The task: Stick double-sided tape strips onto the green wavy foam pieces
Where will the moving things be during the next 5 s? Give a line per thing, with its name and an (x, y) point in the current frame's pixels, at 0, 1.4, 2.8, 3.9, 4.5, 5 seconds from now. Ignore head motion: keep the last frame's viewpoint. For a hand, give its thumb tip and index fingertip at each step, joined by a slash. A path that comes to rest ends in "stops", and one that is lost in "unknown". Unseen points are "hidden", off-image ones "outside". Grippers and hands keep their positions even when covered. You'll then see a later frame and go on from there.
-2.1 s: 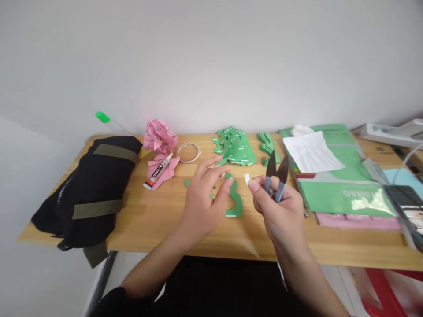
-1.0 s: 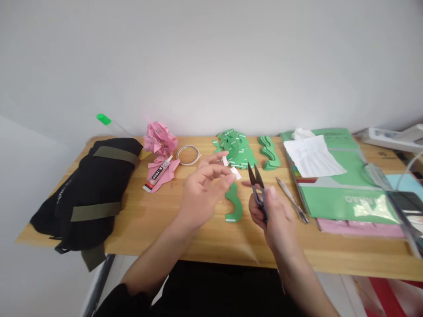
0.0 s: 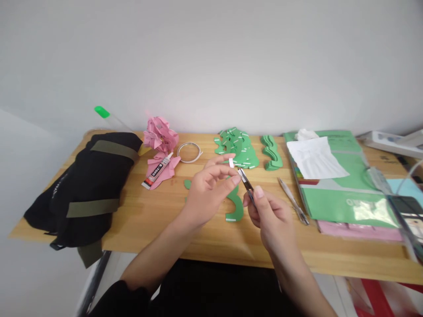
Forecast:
blue-handled thread snips: (249, 188) (255, 218) (264, 215) (245, 192) (242, 194) (260, 188)
small white tape strip: (241, 175) (243, 205) (236, 198) (233, 199) hidden hidden
small white tape strip: (231, 163) (224, 179) (225, 184) (218, 185) (227, 191) (237, 194)
left hand: (241, 177)/(240, 181) (235, 198)/(237, 205) (233, 200)/(224, 175) (230, 215)/(223, 181) (229, 214)/(232, 191) (232, 211)/(226, 183)
right hand: (255, 188)/(245, 210) (255, 222)/(258, 214) (253, 218)/(255, 212) (236, 196)/(239, 204) (236, 198)/(237, 204) (250, 192)/(247, 198)

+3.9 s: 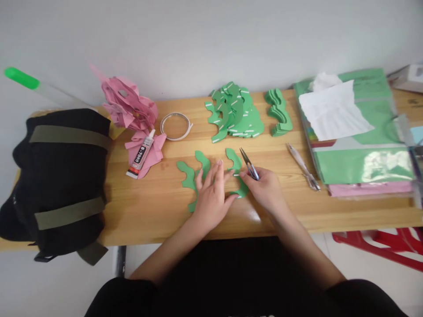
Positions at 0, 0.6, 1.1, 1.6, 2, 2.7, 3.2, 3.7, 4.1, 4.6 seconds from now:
blue-handled thread snips: (251, 166) (246, 168) (269, 160) (269, 161) (272, 156) (241, 148) (240, 150) (248, 146) (271, 157) (290, 192)
small white tape strip: (217, 162) (229, 169) (243, 172) (256, 190) hidden hidden hidden hidden (246, 175) (256, 198)
left hand: (235, 192)/(223, 157) (233, 192)/(236, 170) (238, 193)/(228, 160) (248, 204)/(241, 172) (234, 188)/(237, 171) (233, 177)/(228, 161) (233, 177)/(229, 156) (233, 176)/(229, 154) (236, 189)/(228, 157) (251, 201)/(247, 193)
right hand: (240, 172)/(243, 181) (239, 173)/(241, 180) (257, 167)/(253, 173) (255, 170)/(251, 174) (254, 163)/(255, 170) (236, 152)/(236, 159) (236, 152)/(234, 158) (242, 152)/(245, 158) (258, 165)/(254, 173) (259, 201)/(257, 200)

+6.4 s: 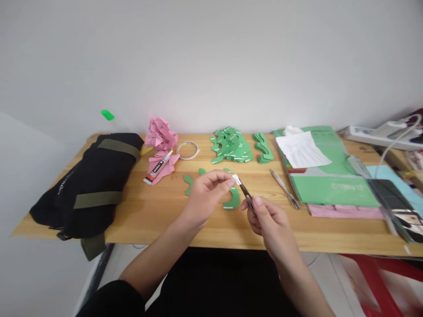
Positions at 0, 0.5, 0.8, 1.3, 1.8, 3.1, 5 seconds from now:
blue-handled thread snips: (247, 195) (243, 187) (242, 186) (253, 190) (264, 181) (279, 180) hidden
small white tape strip: (237, 180) (235, 176) (236, 177) (228, 172) (242, 182) (274, 174) hidden
left hand: (238, 181)/(234, 183) (237, 180)/(235, 182) (237, 180)/(234, 182) (225, 172)/(221, 165) (229, 189)/(228, 182) (227, 205)/(223, 175) (203, 209)/(205, 188)
right hand: (254, 195)/(242, 213) (250, 189)/(240, 208) (248, 186)/(241, 208) (256, 192)/(250, 207) (244, 185)/(246, 193) (274, 178)/(266, 184) unknown

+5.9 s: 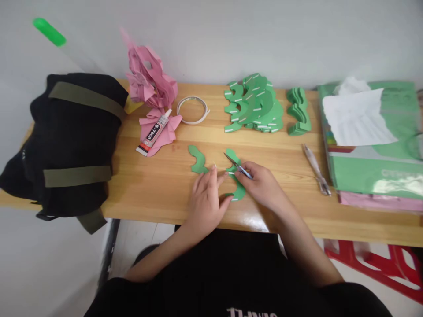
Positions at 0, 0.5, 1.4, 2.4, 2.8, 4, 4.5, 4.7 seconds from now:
blue-handled thread snips: (241, 168) (239, 168) (241, 167) (266, 163) (279, 163) (237, 148) (251, 143) (258, 149)
left hand: (231, 194)/(219, 164) (231, 194)/(219, 163) (230, 194)/(223, 166) (236, 199)/(240, 175) (243, 208)/(250, 178) (231, 180)/(227, 153) (230, 162)/(223, 151) (208, 130)/(206, 123)
right hand: (236, 173)/(239, 178) (234, 172)/(236, 177) (236, 173)/(239, 179) (253, 169)/(254, 175) (259, 174)/(258, 178) (233, 152)/(232, 157) (242, 152)/(247, 161) (253, 155)/(248, 163)

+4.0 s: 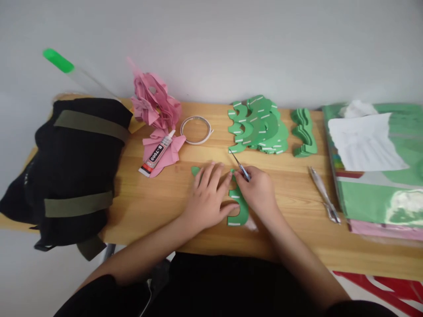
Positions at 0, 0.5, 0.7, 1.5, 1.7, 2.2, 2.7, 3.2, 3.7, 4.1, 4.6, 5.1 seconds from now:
blue-handled thread snips: (241, 168) (256, 165) (263, 173) (224, 175) (229, 179) (343, 196) outside (333, 245) (357, 229) (329, 227) (318, 244) (318, 245)
double-sided tape roll: (196, 130) (196, 130) (196, 130) (197, 130) (206, 129) (290, 222) outside (301, 316) (294, 308) (300, 308) outside outside
green wavy foam piece: (237, 196) (237, 196) (237, 196) (232, 188) (237, 197) (269, 266) stops
left hand: (235, 203)/(231, 174) (234, 185)/(226, 172) (212, 151)/(210, 143) (211, 138)/(208, 128) (213, 139)/(211, 134) (279, 225)/(279, 203) (316, 277)/(290, 255) (315, 273)/(293, 256) (312, 273)/(286, 248) (306, 272)/(290, 236) (313, 282)/(301, 241) (316, 287)/(304, 244)
right hand: (237, 172)/(235, 177) (247, 174)/(251, 183) (258, 179)/(253, 186) (234, 175)/(224, 162) (239, 181)/(228, 170) (306, 204)/(296, 194) unknown

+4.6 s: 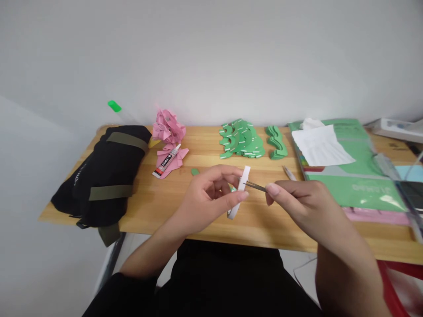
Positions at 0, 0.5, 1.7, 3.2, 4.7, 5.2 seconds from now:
blue-handled thread snips: (260, 188) (260, 187) (242, 176) (256, 197) (289, 159) (285, 161)
double-sided tape roll: (237, 199) (238, 201) (226, 184) (198, 139) stops
small white tape strip: hidden hidden (217, 140) (239, 141) (231, 127) (233, 126)
small white tape strip: hidden hidden hidden (239, 183) (258, 159) (256, 162)
left hand: (250, 196)/(245, 179) (251, 198)/(246, 181) (233, 182)/(219, 142) (240, 182)/(240, 145) (253, 161)/(235, 133) (256, 161)/(237, 133)
right hand: (263, 185)/(276, 211) (262, 184)/(274, 210) (244, 171)/(273, 196) (251, 202)/(270, 196) (260, 162)/(262, 170) (258, 166)/(259, 173)

